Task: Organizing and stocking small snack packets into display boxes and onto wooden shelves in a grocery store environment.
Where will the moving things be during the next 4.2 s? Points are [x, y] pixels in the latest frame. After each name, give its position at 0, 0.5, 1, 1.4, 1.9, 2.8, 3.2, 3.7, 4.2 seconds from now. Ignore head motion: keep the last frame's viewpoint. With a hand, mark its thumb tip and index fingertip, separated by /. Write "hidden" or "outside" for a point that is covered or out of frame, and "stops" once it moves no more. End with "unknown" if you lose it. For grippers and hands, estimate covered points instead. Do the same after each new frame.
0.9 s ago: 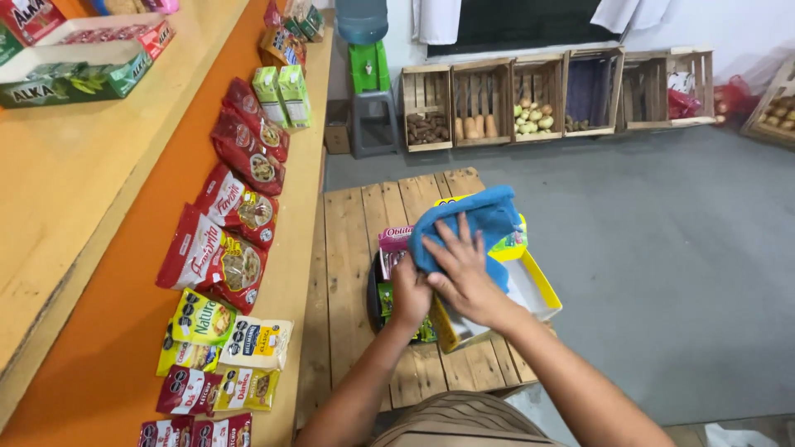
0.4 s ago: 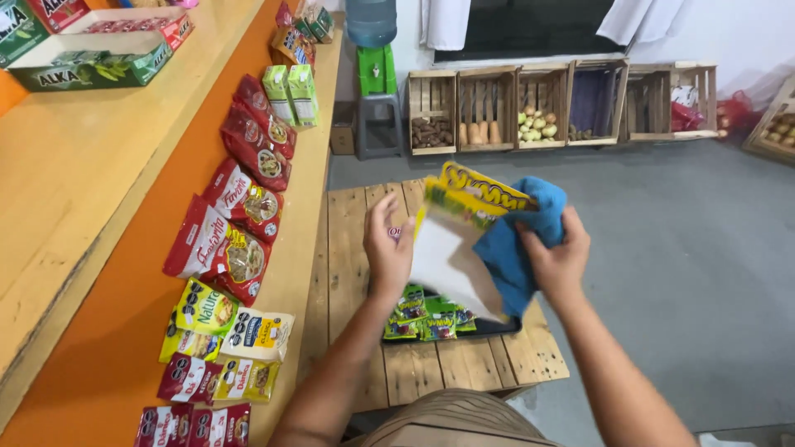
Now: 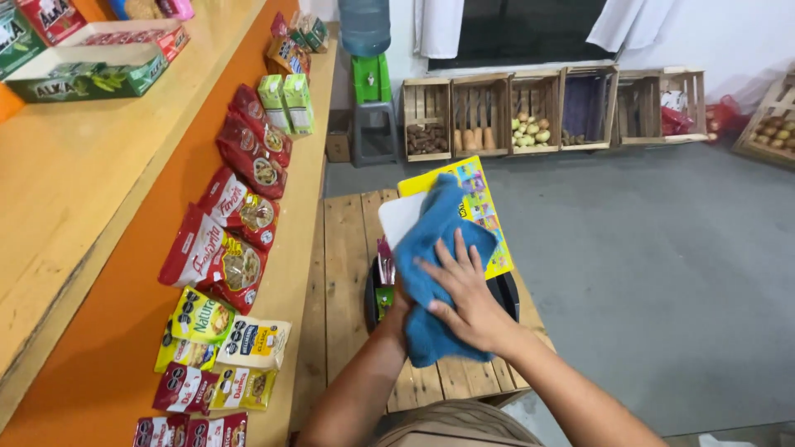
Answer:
yellow Yummy display box: [447, 223] [402, 250] [447, 239] [484, 291] [467, 295] [446, 248] [491, 257] [484, 248] [484, 248]
blue cleaning cloth: [437, 267] [443, 276] [504, 267] [552, 272] [533, 239] [610, 328] [608, 327] [577, 320] [523, 263]
green candy packet: hidden hidden hidden hidden hidden [460, 306] [460, 306] [459, 305] [507, 280]
left hand: [431, 239]/[439, 216] [462, 237]/[454, 206] [474, 265]/[459, 230] [418, 246]/[440, 236] [425, 284]/[436, 275] [417, 242]/[421, 242] [457, 246]/[456, 239] [471, 271]/[464, 268] [516, 263]/[517, 252]
right hand: [430, 303]/[418, 265] [415, 331]/[424, 249] [506, 276]/[516, 267] [526, 248]/[541, 232] [534, 232]/[545, 219] [616, 314]/[624, 318] [611, 313]/[618, 319] [588, 306]/[585, 316] [522, 256]/[516, 269]

